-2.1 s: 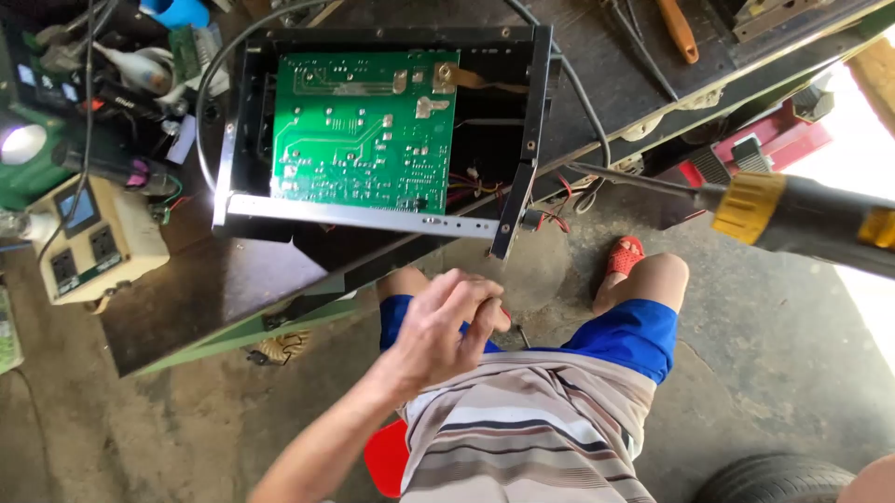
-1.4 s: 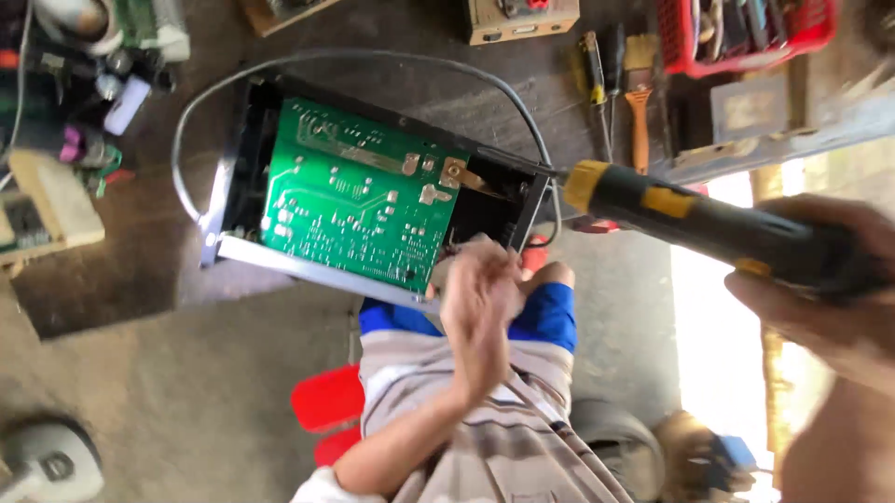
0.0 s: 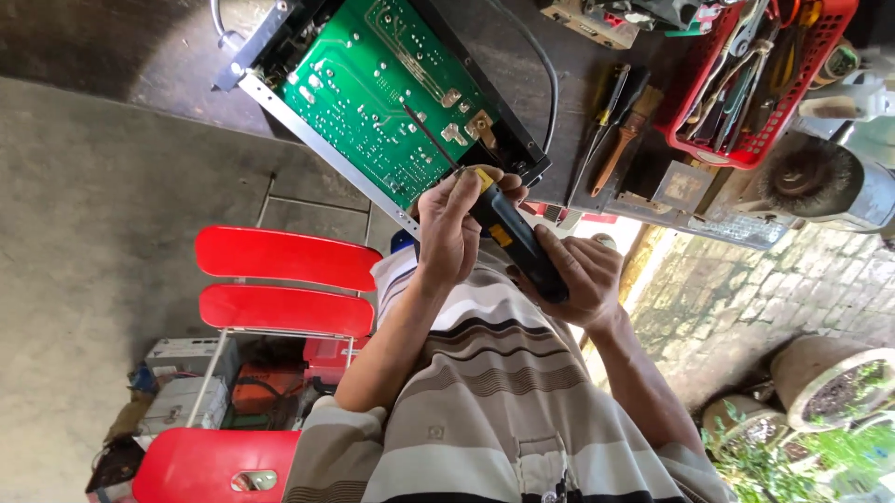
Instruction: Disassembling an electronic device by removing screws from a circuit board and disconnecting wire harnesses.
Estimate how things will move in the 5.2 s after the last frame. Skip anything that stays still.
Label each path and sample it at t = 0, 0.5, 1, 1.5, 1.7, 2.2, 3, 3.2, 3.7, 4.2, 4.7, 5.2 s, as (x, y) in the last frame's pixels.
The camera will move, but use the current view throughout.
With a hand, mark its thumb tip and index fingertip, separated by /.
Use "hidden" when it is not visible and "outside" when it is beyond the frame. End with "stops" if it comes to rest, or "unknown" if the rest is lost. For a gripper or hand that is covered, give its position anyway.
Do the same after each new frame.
black and yellow cordless screwdriver: (513, 238) (551, 236) (615, 191) (605, 172) (609, 147) (536, 174) (574, 138) (553, 175) (537, 173) (535, 170) (562, 159) (554, 166)
open metal device with green circuit board: (389, 109) (389, 109) (389, 109) (401, 112) (404, 114) (408, 119) (404, 115) (403, 115) (409, 117) (394, 125) (402, 122) (397, 128)
left hand: (473, 175)/(500, 168) (492, 186)/(519, 178) (463, 162)/(469, 157) (494, 141)/(490, 136) (496, 141)/(492, 134) (494, 134)/(489, 128) (499, 138)/(495, 129) (497, 138)/(494, 131) (496, 135)/(486, 123) (496, 136)/(481, 128) (498, 139)/(486, 130) (492, 140)/(488, 135)
right hand: (521, 270)/(537, 229) (556, 285)/(563, 233) (639, 239)/(656, 180) (636, 225)/(650, 161) (650, 202)/(653, 149) (585, 228)/(584, 130) (612, 193)/(626, 115) (599, 221)/(597, 142) (580, 225)/(582, 155) (584, 216)/(596, 154) (636, 197)/(610, 143) (617, 194)/(600, 141)

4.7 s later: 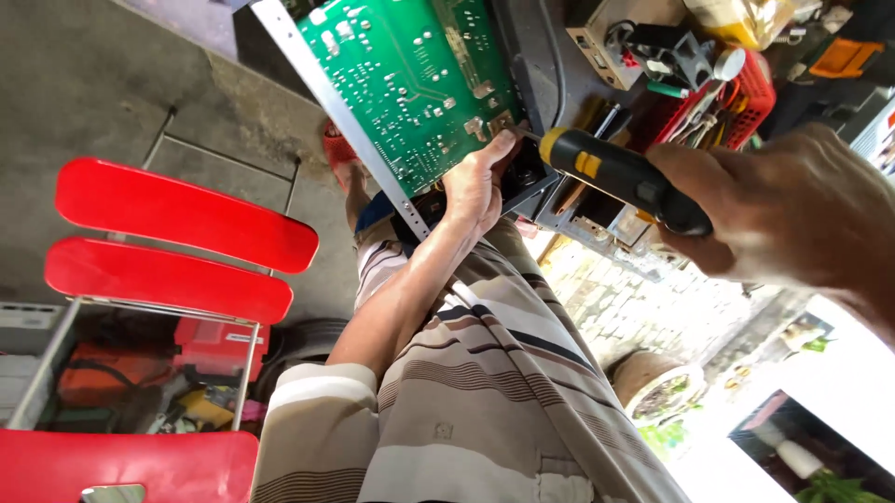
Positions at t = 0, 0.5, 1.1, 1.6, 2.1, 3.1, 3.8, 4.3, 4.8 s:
black and yellow cordless screwdriver: (615, 173) (607, 178) (686, 232) (576, 134) (550, 105) stops
open metal device with green circuit board: (417, 88) (409, 93) (400, 65) (426, 65) (425, 85) (406, 87) (403, 82) (420, 81) (422, 82)
left hand: (513, 135)/(496, 122) (507, 135)/(496, 128) (504, 135)/(503, 127) (507, 128)/(493, 125) (496, 129)/(484, 119) (480, 123)/(457, 119) (476, 117)/(454, 127) (494, 118)/(467, 136) (497, 120)/(465, 145)
right hand: (670, 224)/(663, 168) (654, 218)/(655, 164) (688, 285)/(717, 199) (571, 163)/(568, 155) (694, 167)/(716, 164) (894, 199)/outside (865, 85)/(850, 105) unknown

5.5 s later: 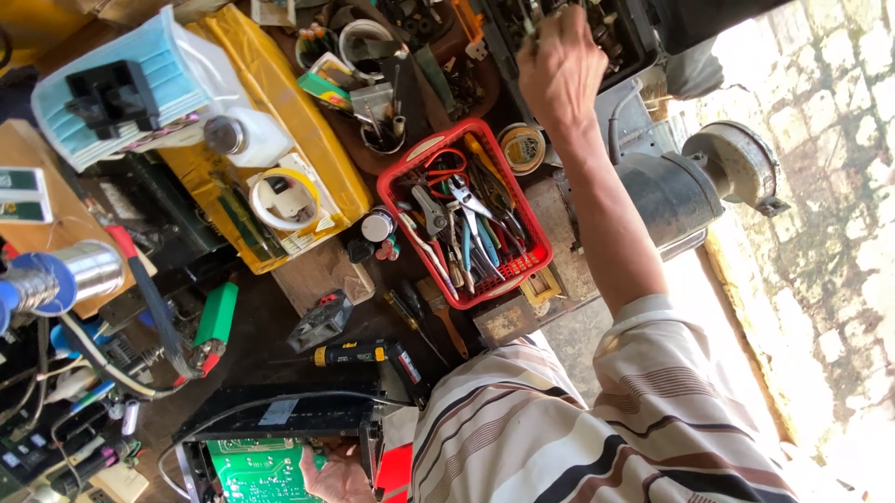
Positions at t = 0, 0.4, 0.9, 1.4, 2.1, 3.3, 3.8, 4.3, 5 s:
open metal device with green circuit board: (277, 458) (276, 464) (269, 451) (279, 457) (272, 463) (267, 473) (264, 478) (278, 464) (282, 462)
silver wrench: hidden (561, 81) (406, 438) (351, 453) (343, 448) (347, 445) (326, 465) (337, 448) (335, 429)
left hand: (305, 446)/(327, 433) (305, 449)/(321, 435) (305, 432)/(323, 414) (317, 433)/(329, 420) (330, 440)/(328, 431) (318, 451)/(319, 440) (300, 462)/(316, 449) (330, 447)/(331, 446) (327, 451)/(331, 436)
right hand: (535, 35)/(546, 30) (612, 110)/(620, 123) (443, 452)/(414, 423) (376, 468)/(371, 457) (369, 459)/(358, 448) (341, 453)/(358, 435) (333, 475)/(336, 462) (348, 457)/(352, 447) (347, 425)/(338, 425)

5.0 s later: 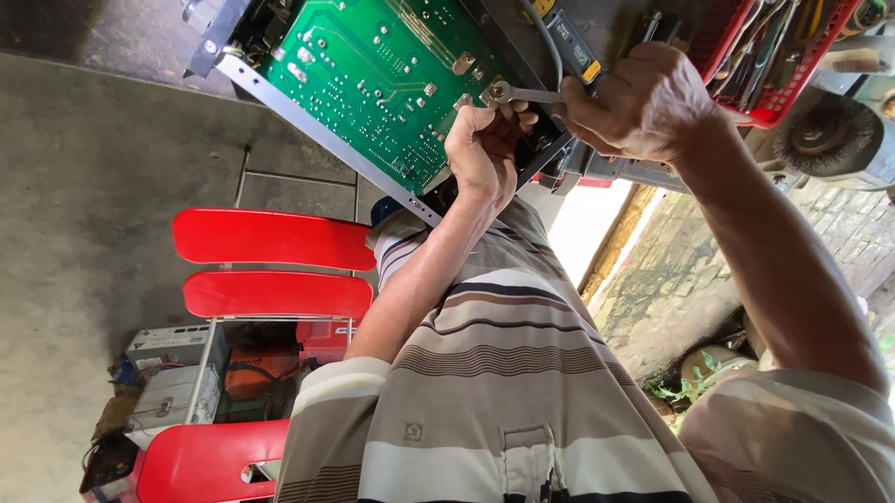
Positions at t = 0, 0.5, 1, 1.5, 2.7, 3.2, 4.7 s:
open metal device with green circuit board: (380, 84) (379, 74) (376, 71) (375, 77) (398, 77) (404, 56) (417, 59)
silver wrench: (537, 95) (514, 129) (512, 125) (524, 119) (532, 183) (661, 135) hidden
left hand: (490, 115)/(507, 102) (477, 94)/(494, 88) (482, 87)/(499, 90) (485, 101)/(500, 110) (487, 118)/(490, 135) (487, 105)/(483, 109) (470, 107)/(449, 100)
right hand: (565, 101)/(574, 89) (519, 155)/(527, 129) (513, 154)/(520, 126) (544, 133)/(559, 122) (526, 254)/(507, 249) (672, 180)/(675, 181) outside

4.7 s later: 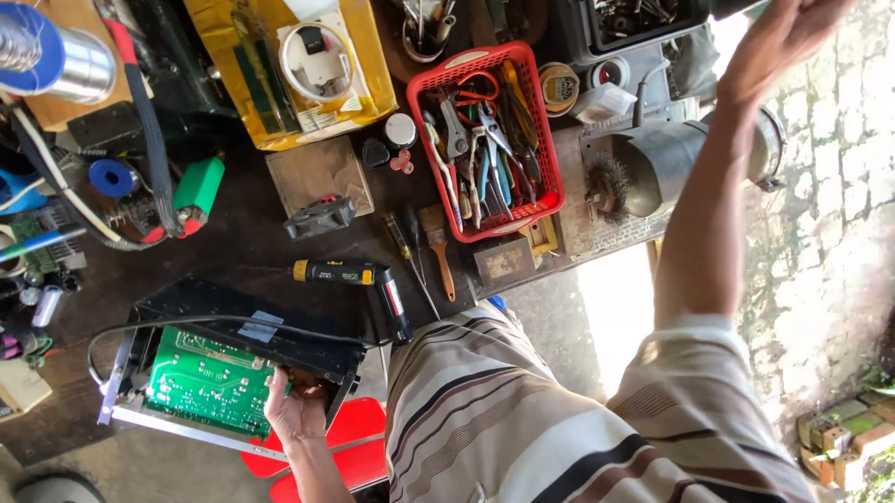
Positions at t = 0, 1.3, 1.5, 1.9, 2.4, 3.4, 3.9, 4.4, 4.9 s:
black and yellow cordless screwdriver: (340, 272) (351, 415) (344, 449) (321, 455) (308, 459) (253, 502) (227, 477) (241, 462) (211, 473)
open metal device with green circuit board: (228, 370) (238, 370) (243, 368) (245, 366) (250, 363) (250, 367) (262, 361) (260, 361) (246, 361)
left hand: (279, 370)/(284, 358) (303, 373)/(306, 358) (301, 376)/(306, 364) (300, 375)/(306, 364) (304, 372)/(310, 359) (302, 376)/(310, 362) (313, 368)/(317, 357) (311, 369)/(316, 356) (295, 366)/(298, 355)
right hand: outside (398, 433)/(409, 403) (395, 459)/(395, 434) (369, 468)/(372, 441) (354, 473)/(356, 445) outside/(289, 480) (292, 496)/(235, 447) (307, 481)/(240, 432) (259, 501)/(222, 430)

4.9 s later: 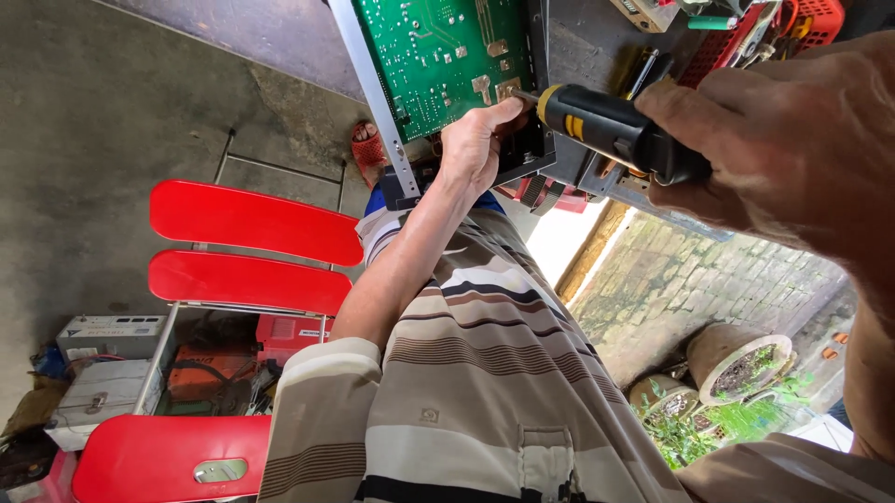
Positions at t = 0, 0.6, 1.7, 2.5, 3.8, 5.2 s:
black and yellow cordless screwdriver: (613, 130) (617, 129) (615, 130) (730, 141) (618, 51) (618, 51)
open metal device with green circuit board: (442, 56) (442, 48) (440, 48) (441, 36) stops
small metal terminal bolt: (510, 91) (510, 91) (510, 91) (510, 91) hidden (512, 129)
left hand: (520, 109)/(511, 101) (519, 111)/(509, 99) (495, 108)/(490, 102) (507, 91)/(498, 81) (493, 68)/(501, 72) (478, 129)/(479, 106)
right hand: (642, 203)/(650, 90) (651, 197)/(651, 92) (643, 205)/(649, 94) (741, 188)/(789, 133) (526, 76)/(533, 80) (512, 134)/(515, 120)

